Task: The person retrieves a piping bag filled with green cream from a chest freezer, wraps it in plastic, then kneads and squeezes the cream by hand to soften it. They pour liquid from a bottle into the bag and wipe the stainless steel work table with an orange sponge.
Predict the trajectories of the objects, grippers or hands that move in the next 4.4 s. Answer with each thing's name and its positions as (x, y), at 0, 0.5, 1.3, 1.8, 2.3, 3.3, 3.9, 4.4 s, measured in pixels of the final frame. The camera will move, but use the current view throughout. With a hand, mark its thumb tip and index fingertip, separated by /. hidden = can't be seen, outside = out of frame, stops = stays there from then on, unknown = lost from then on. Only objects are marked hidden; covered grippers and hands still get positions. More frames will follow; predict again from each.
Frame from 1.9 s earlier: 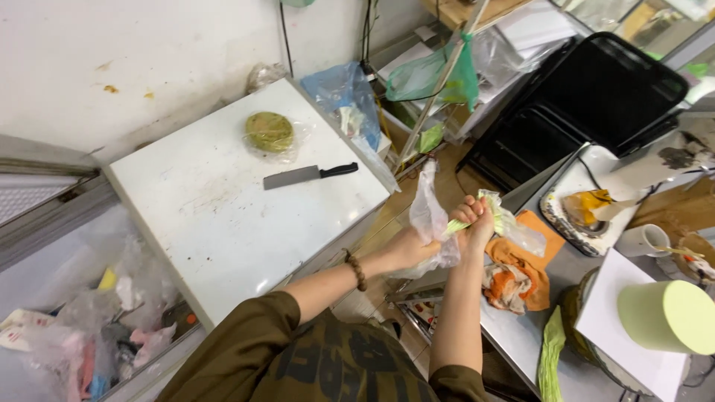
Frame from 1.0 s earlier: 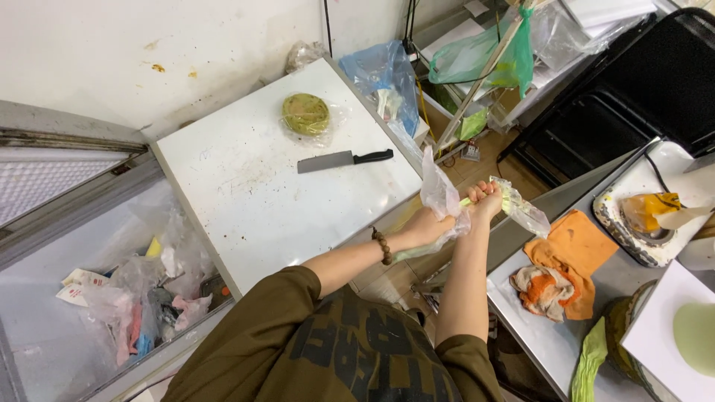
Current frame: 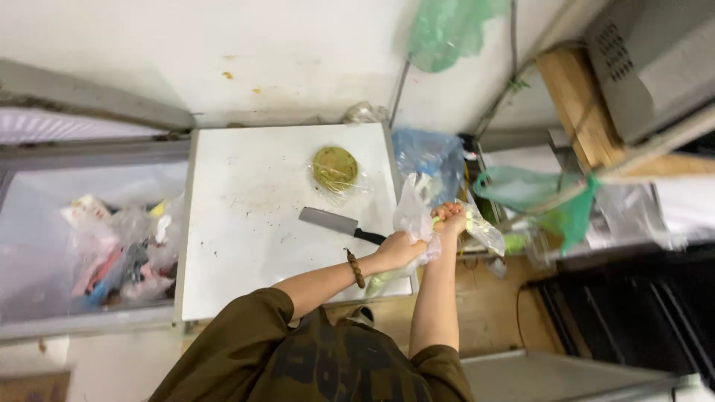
large clear piping bag of green cream: (412, 229) (397, 205) (404, 212) (413, 219) (346, 240) (350, 223) (378, 320) outside
nearly empty green-smeared piping bag: (470, 220) (446, 179) (446, 182) (464, 170) (484, 185) (442, 188) stops
left hand: (423, 245)/(420, 247) (411, 218)/(406, 222) (418, 215)/(422, 215) (423, 232)/(415, 238) (354, 245)/(360, 253) (376, 247)/(377, 228) (381, 374)/(402, 337) outside
right hand: (459, 202)/(458, 210) (432, 163)/(431, 172) (431, 166)/(430, 185) (457, 152)/(456, 161) (497, 182)/(487, 176) (443, 239)/(439, 232) outside outside

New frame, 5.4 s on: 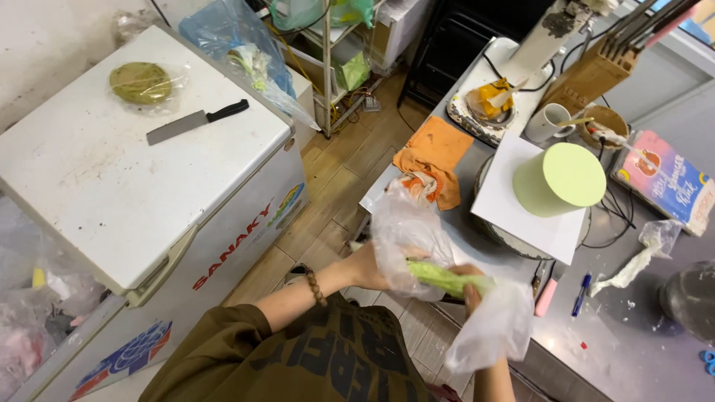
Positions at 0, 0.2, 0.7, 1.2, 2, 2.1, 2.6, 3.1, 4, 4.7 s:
large clear piping bag of green cream: (407, 248) (414, 241) (399, 195) (325, 165) (276, 172) (274, 167) (271, 165) (270, 176) (276, 162) (266, 162)
slim piping bag with green cream: (469, 293) (473, 258) (445, 135) (369, 108) (325, 116) (324, 111) (289, 99) (261, 128) (330, 119) (348, 119)
left hand: (417, 283)/(429, 257) (417, 276)/(425, 260) (412, 204)/(410, 204) (336, 176)/(337, 174) (287, 170)/(290, 180) (282, 165)/(284, 178) (280, 173)/(284, 181) (280, 188)/(291, 180) (286, 169)/(286, 181) (272, 178)/(272, 183)
right hand: (484, 281)/(465, 275) (462, 242)/(449, 235) (451, 129)/(441, 149) (377, 104)/(367, 127) (336, 111)/(321, 126) (335, 107)/(320, 122) (304, 96)/(295, 127) (272, 127)/(269, 155) (339, 111)/(325, 123) (363, 109)/(348, 118)

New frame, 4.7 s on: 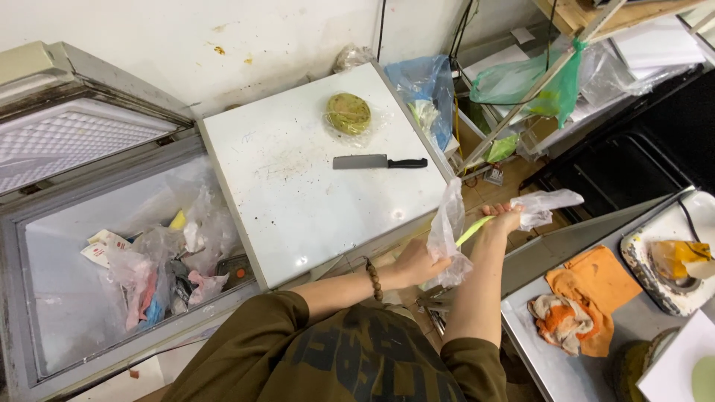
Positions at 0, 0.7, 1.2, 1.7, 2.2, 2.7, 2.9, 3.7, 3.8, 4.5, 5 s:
large clear piping bag of green cream: (447, 240) (346, 192) (347, 241) (363, 186) (454, 128) (499, 226) (502, 231) outside outside outside outside
slim piping bag with green cream: (511, 211) (467, 164) (418, 106) (423, 108) (432, 111) (443, 116) (443, 116) hidden hidden hidden hidden
white chest freezer lid: (80, 125) (80, 125) (80, 125) (80, 125) (80, 125) (102, 199) (119, 234) hidden hidden hidden hidden
left hand: (448, 258)/(442, 261) (369, 198)/(355, 180) (381, 217)/(344, 214) (389, 173)/(364, 172) (274, 124)/(223, 76) (186, 236)/(137, 243) (244, 288)/(204, 302) outside outside outside outside
right hand: (527, 206)/(508, 208) (472, 160)/(466, 152) (428, 112)/(414, 120) unknown

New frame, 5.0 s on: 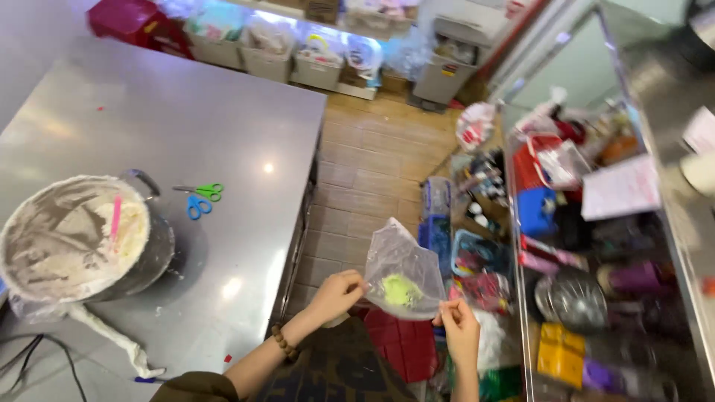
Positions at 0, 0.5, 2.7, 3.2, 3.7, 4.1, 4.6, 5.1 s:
large clear piping bag of green cream: (401, 279) (397, 206) hidden (477, 120) (478, 119) (476, 122) (475, 121) (457, 109)
food coloring squeeze bottle: hidden hidden (461, 169) (559, 65) (570, 26) (537, 51) (543, 49) (519, 98)
left hand: (366, 285)/(361, 289) (386, 255)/(372, 216) unknown
right hand: (442, 306)/(440, 310) (434, 239)/(435, 241) (459, 165)/(474, 169) (527, 82)/(541, 51) (539, 44)/(534, 22) (513, 67)/(535, 37) (516, 67)/(511, 38) (503, 102)/(528, 92)

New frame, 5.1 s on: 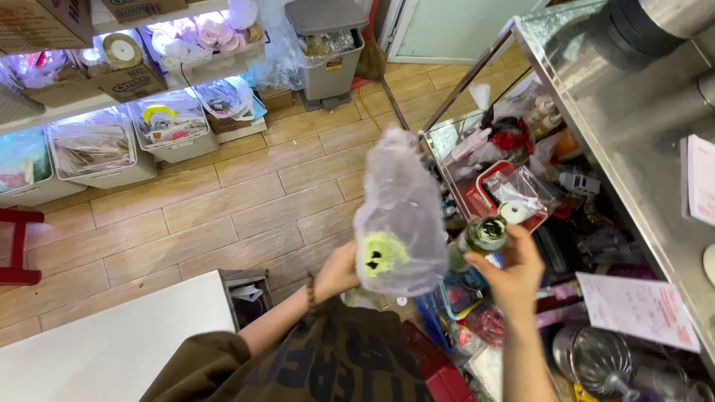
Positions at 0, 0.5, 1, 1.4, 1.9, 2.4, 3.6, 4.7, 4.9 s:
large clear piping bag of green cream: (393, 232) (311, 223) (348, 204) (421, 230) outside outside outside outside outside
food coloring squeeze bottle: (478, 241) (423, 199) (411, 197) hidden hidden hidden hidden hidden hidden
left hand: (378, 275)/(376, 244) (334, 262)/(323, 247) (357, 245)/(348, 228) (397, 261)/(403, 244) outside outside outside outside outside
right hand: (460, 255)/(485, 226) (413, 206)/(422, 202) (410, 204)/(413, 205) (410, 248)/(420, 225) outside outside outside outside outside

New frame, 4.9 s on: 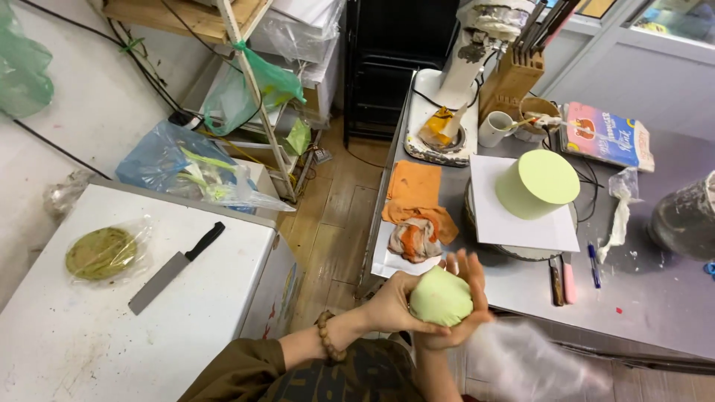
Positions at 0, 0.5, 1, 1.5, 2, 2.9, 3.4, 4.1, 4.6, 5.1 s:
large clear piping bag of green cream: (445, 299) (502, 304) (561, 312) (580, 323) (605, 328) (610, 323) (629, 326) (584, 348) (604, 322) (616, 328)
left hand: (442, 340)/(447, 296) (495, 333)/(490, 312) (551, 349)/(532, 329) (566, 360)/(553, 332) (605, 368)/(579, 344) (569, 363)/(568, 337) (569, 348)/(550, 335) (594, 396)/(592, 356) (605, 367)/(580, 346) (600, 376)/(599, 336)
right hand: (495, 316)/(481, 267) (546, 306)/(542, 262) (592, 286)/(564, 256) (631, 312)/(600, 271) (648, 325)/(628, 281) (688, 306)/(659, 259) (696, 317)/(697, 269) (616, 336)/(619, 297) (614, 312)/(598, 277) (632, 327)/(626, 294)

